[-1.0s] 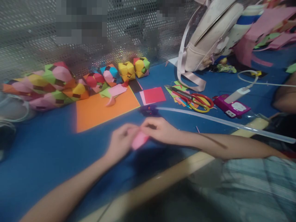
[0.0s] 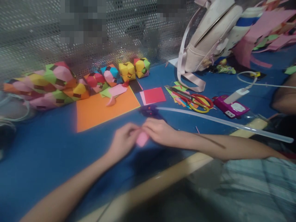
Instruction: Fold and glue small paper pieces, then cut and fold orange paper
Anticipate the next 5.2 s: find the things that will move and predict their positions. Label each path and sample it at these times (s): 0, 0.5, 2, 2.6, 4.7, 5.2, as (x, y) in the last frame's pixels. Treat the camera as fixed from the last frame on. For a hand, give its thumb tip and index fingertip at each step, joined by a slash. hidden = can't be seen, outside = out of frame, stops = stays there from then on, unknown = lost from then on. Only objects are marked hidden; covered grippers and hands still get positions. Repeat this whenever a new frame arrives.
pink and red folded paper piece: (142, 139) (143, 140) (115, 114) (110, 122) (111, 128) (111, 128)
dark blue glue gun with long glue stick: (149, 112) (149, 112) (149, 112) (147, 111) (33, 133) hidden
left hand: (140, 130)/(140, 132) (140, 132)/(141, 132) (114, 111)/(111, 111) (107, 116)/(103, 113) (37, 194)/(55, 183) unknown
right hand: (144, 126)/(142, 132) (144, 128)/(143, 134) (162, 131)/(166, 132) (151, 119)/(149, 115) (8, 154)/(28, 149) unknown

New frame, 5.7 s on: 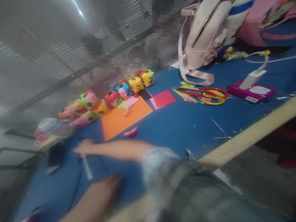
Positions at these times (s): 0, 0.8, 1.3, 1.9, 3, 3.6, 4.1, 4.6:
pink and red folded paper piece: (131, 133) (131, 133) (131, 133) (133, 129) (154, 108) (155, 112) stops
left hand: (106, 194)/(120, 186) (126, 209)/(129, 214) (138, 213)/(142, 220) (141, 154)/(149, 153) (150, 113)/(150, 114) (149, 116)/(152, 117) (146, 113)/(146, 114) (147, 120)/(148, 117)

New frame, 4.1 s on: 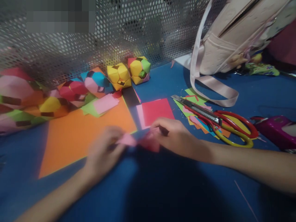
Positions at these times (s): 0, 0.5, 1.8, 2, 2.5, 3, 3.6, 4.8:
pink and red folded paper piece: (140, 141) (140, 140) (140, 133) stops
left hand: (123, 139)/(123, 141) (124, 149)/(127, 144) (130, 143)/(127, 131) (131, 144)/(127, 131) (132, 144)/(126, 134) (132, 144)/(127, 137) (135, 146)/(128, 140) (137, 143)/(132, 134)
right hand: (155, 130)/(154, 133) (159, 150)/(161, 143) (149, 139)/(145, 126) (148, 137)/(145, 124) (147, 135)/(144, 124) (147, 136)/(144, 124) (148, 134)/(145, 127) (144, 137)/(144, 127)

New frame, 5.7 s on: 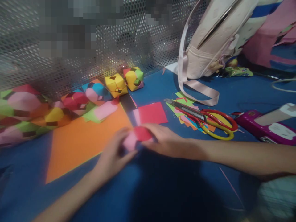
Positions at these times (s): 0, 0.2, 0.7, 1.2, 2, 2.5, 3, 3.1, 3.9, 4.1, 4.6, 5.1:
pink and red folded paper piece: (137, 138) (137, 136) (136, 136) (135, 135) (137, 133) (122, 127) (102, 123) stops
red paper square: (153, 114) (153, 114) (153, 114) (153, 114) (153, 114) (153, 114) (153, 114) (153, 114) (153, 114) (153, 115) (150, 116) (148, 138)
left hand: (134, 149)/(132, 133) (133, 148)/(130, 133) (129, 147)/(128, 135) (130, 147)/(125, 130) (130, 144)/(130, 129) (116, 136)/(115, 124) (104, 126)/(104, 121) (107, 129)/(108, 123) (136, 135)/(139, 128) (141, 123)/(142, 117) (146, 115)/(143, 109) (139, 123)/(138, 125)
right hand: (142, 145)/(139, 128) (141, 143)/(139, 128) (141, 143)/(137, 124) (142, 143)/(138, 126) (144, 143)/(138, 126) (145, 133)/(141, 120) (157, 123)/(157, 123) (156, 129)/(158, 129) (157, 114)/(157, 116) (156, 115)/(157, 117) (157, 120)/(155, 121) (164, 103)/(162, 105)

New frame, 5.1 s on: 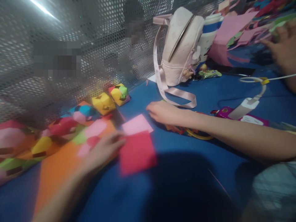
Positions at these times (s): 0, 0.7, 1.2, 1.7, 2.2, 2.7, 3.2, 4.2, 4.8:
red paper square: (137, 152) (147, 181) stops
pink paper square: (137, 125) (134, 130) (134, 129) (135, 129) (126, 128) (137, 136) (138, 134) (135, 133) (139, 133)
left hand: (128, 138)/(128, 140) (132, 157)/(133, 156) (121, 142)/(121, 139) (121, 124)/(118, 121) (115, 129)/(111, 122) unknown
right hand: (150, 114)/(149, 116) (144, 134)/(145, 135) (145, 135)/(144, 136) (144, 135)/(144, 136) (144, 133)/(137, 129) (141, 128)/(139, 126) (142, 123)/(138, 126) (142, 129)/(137, 115) (145, 124)/(139, 114)

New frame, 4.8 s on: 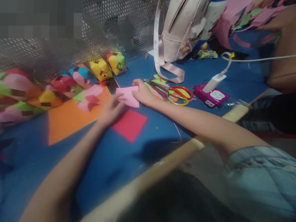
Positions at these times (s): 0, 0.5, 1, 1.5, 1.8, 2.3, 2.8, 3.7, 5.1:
pink paper square: (128, 97) (128, 98) (130, 103) (128, 101) (128, 100) (125, 106) (128, 107) (127, 102) (132, 100)
left hand: (125, 104)/(124, 96) (128, 112)/(127, 105) (125, 111)/(127, 108) (125, 112)/(126, 107) (121, 106)/(119, 101) (117, 102)/(116, 103) (117, 104)/(116, 102) (117, 104)/(112, 98) (121, 107)/(120, 103)
right hand: (135, 92)/(131, 83) (134, 93)/(130, 85) (134, 98)/(130, 91) (134, 97)/(132, 88) (135, 98)/(133, 85) (131, 103)/(124, 88) (135, 102)/(126, 90) (134, 99)/(134, 102) (137, 90)/(137, 92)

